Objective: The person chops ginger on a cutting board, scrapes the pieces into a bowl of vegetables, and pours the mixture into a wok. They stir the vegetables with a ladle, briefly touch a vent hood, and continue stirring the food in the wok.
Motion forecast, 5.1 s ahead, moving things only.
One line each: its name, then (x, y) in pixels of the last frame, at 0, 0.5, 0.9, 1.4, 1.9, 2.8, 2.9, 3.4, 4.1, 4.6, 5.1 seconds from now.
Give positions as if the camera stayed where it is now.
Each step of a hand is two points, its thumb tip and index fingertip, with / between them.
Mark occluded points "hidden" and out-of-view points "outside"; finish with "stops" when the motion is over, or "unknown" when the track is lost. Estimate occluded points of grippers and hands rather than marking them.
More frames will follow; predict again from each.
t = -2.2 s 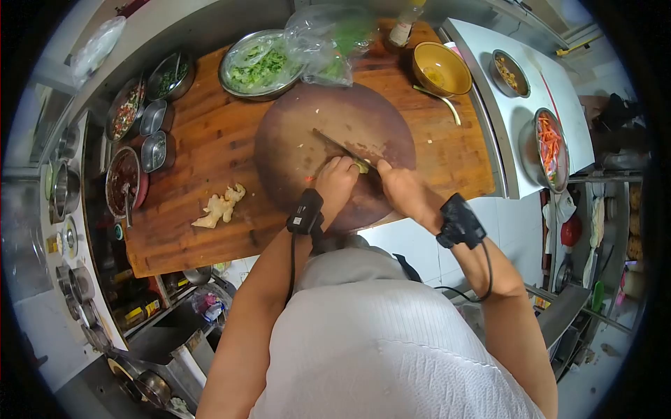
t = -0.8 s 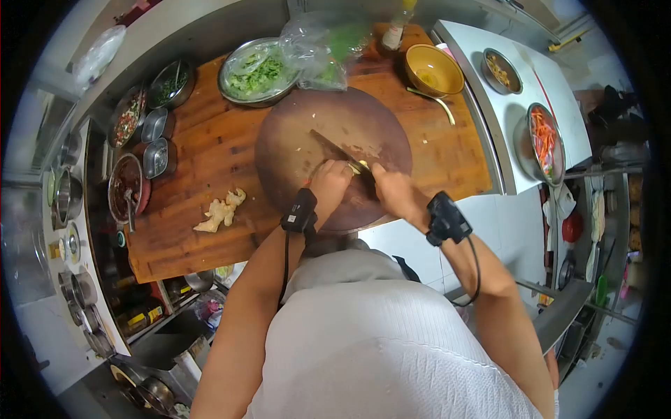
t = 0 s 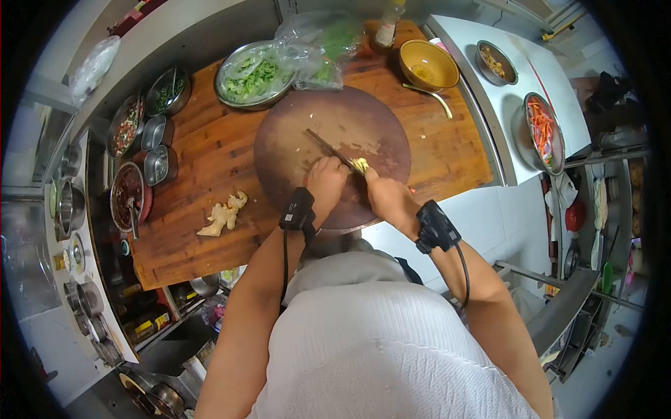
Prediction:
cleaver with wooden handle: (338, 155) (339, 173) (357, 191) (397, 197) (388, 150) (345, 141) (346, 147) (342, 147) (341, 153) (337, 159) (337, 156)
left hand: (344, 173)/(344, 170) (311, 159)/(318, 154) (347, 165)/(348, 168) (341, 151)/(353, 146) (355, 174)/(358, 166) (347, 164)/(347, 162) (346, 161)/(346, 161) (345, 166)/(345, 163) (342, 168)/(342, 167) stops
right hand: (376, 186)/(374, 178) (370, 202)/(368, 193) (376, 213)/(374, 202) (440, 242)/(440, 228) (409, 189)/(414, 177) (388, 182)/(367, 144) (389, 191)/(368, 153) (382, 195)/(367, 157) (380, 195)/(364, 160) stops

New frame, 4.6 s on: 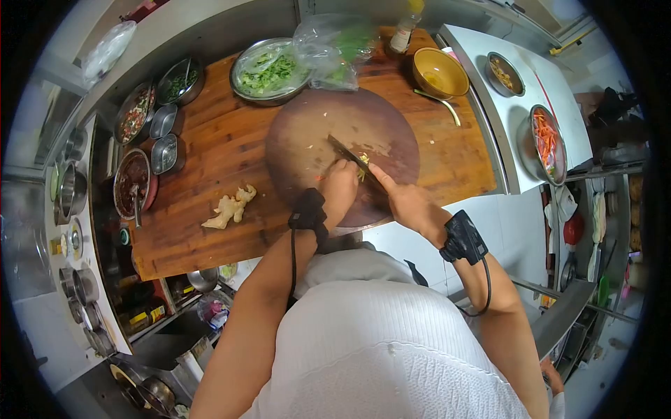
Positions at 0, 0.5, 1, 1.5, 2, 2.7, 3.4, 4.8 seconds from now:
left hand: (351, 174)/(353, 170) (353, 172)/(353, 170) (343, 173)/(344, 170) (341, 200)/(344, 196) (353, 189)/(357, 179) (346, 205)/(351, 198) stops
right hand: (396, 200)/(377, 167) (394, 199)/(377, 164) (393, 190)/(372, 155) (384, 203)/(369, 169) (395, 188)/(370, 152) (393, 195)/(375, 161) (395, 195)/(379, 159) (397, 192)/(384, 157)

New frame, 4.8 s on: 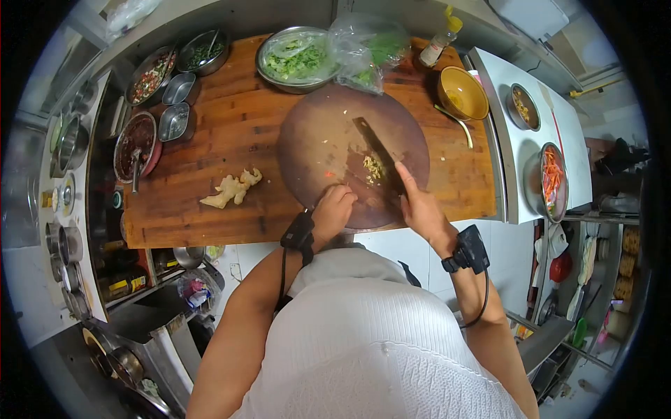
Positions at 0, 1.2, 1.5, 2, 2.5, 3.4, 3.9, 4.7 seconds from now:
cleaver with wooden handle: (379, 153) (379, 155) (374, 157) (398, 157) (418, 162) (408, 191) (393, 189) (366, 171)
left hand: (350, 206)/(354, 199) (350, 205)/(355, 199) (350, 204)/(355, 198) (373, 191)/(375, 172) (391, 177)/(380, 146) (384, 156)/(377, 140) (389, 162)/(386, 149) (383, 151)/(379, 138)
right hand: (406, 202)/(399, 166) (407, 201)/(403, 164) (404, 203)/(398, 165) (414, 198)/(421, 160) (438, 202)/(438, 173) (421, 227)/(428, 201) (409, 224)/(417, 193) (390, 225)/(401, 188)

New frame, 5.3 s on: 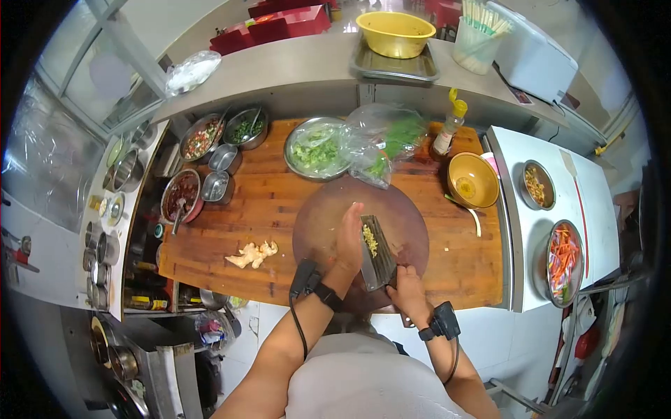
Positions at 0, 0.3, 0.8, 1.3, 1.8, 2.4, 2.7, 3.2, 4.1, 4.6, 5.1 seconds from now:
steel bowl of sliced carrots and onions: (563, 263) (563, 263) (563, 263) (563, 263) (563, 263) (563, 263) (563, 264) (452, 262) (169, 305) (163, 270) (167, 270)
left hand: (348, 215)/(358, 204) (350, 222)/(363, 209) (295, 266)/(306, 260) (237, 399)/(230, 397) (242, 417)/(237, 415) (214, 367)/(218, 364) (280, 335)/(278, 331) (361, 348)/(357, 319) (177, 328)/(176, 318) (165, 306)/(169, 308) outside
right hand: (389, 289)/(399, 267) (376, 273)/(370, 247) (339, 295)/(333, 290) (247, 351)/(250, 349) (202, 345)/(201, 342) (539, 293)/(529, 294) (543, 286)/(543, 285) (479, 316)/(475, 305) (312, 343)/(311, 338) (264, 357)/(264, 354) (145, 363)/(144, 364)

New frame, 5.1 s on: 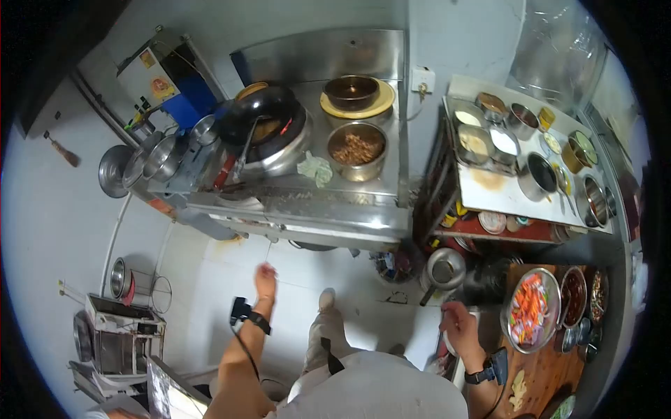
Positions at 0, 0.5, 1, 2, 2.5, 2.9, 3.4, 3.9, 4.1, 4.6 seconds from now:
long-handled metal ladle: (248, 142) (253, 141) (320, 216) (401, 394) (448, 356) (447, 347) (446, 355) (442, 360) (440, 362) (433, 359)
left hand: (271, 269)/(270, 265) (253, 162)/(252, 163) (301, 263)/(299, 243) (366, 330)/(371, 330) (313, 293)/(314, 292) (303, 296)/(304, 294) (317, 298)/(317, 296) (306, 304)/(310, 303) (293, 289)/(297, 289) (279, 284)/(283, 284)
right hand: (449, 315)/(445, 309) (343, 284)/(342, 279) (312, 305)/(333, 292) (370, 400)/(365, 399) (429, 362)/(426, 361) (434, 351)/(427, 353) (429, 357)/(427, 358) (421, 363)/(420, 366) (422, 361)/(420, 363) (414, 360)/(412, 360)

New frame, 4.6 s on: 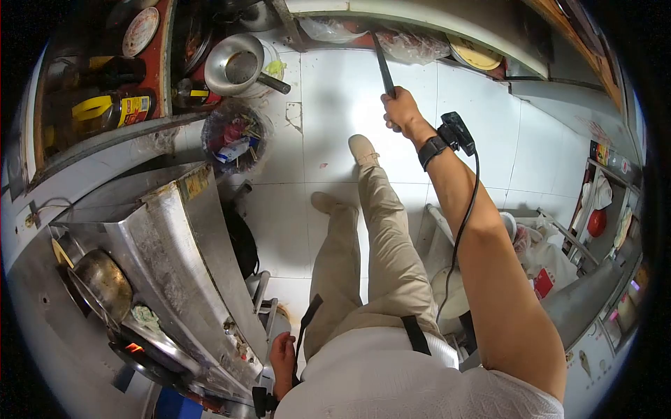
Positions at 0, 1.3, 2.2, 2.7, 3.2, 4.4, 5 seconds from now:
long-handled metal ladle: (382, 61) (389, 47) (396, 64) (403, 121) hidden outside outside
left hand: (289, 340)/(288, 333) (274, 346)/(270, 337) (272, 342)/(269, 334) unknown
right hand: (384, 98)/(385, 101) (385, 85)/(386, 89) (396, 110)/(397, 114) unknown

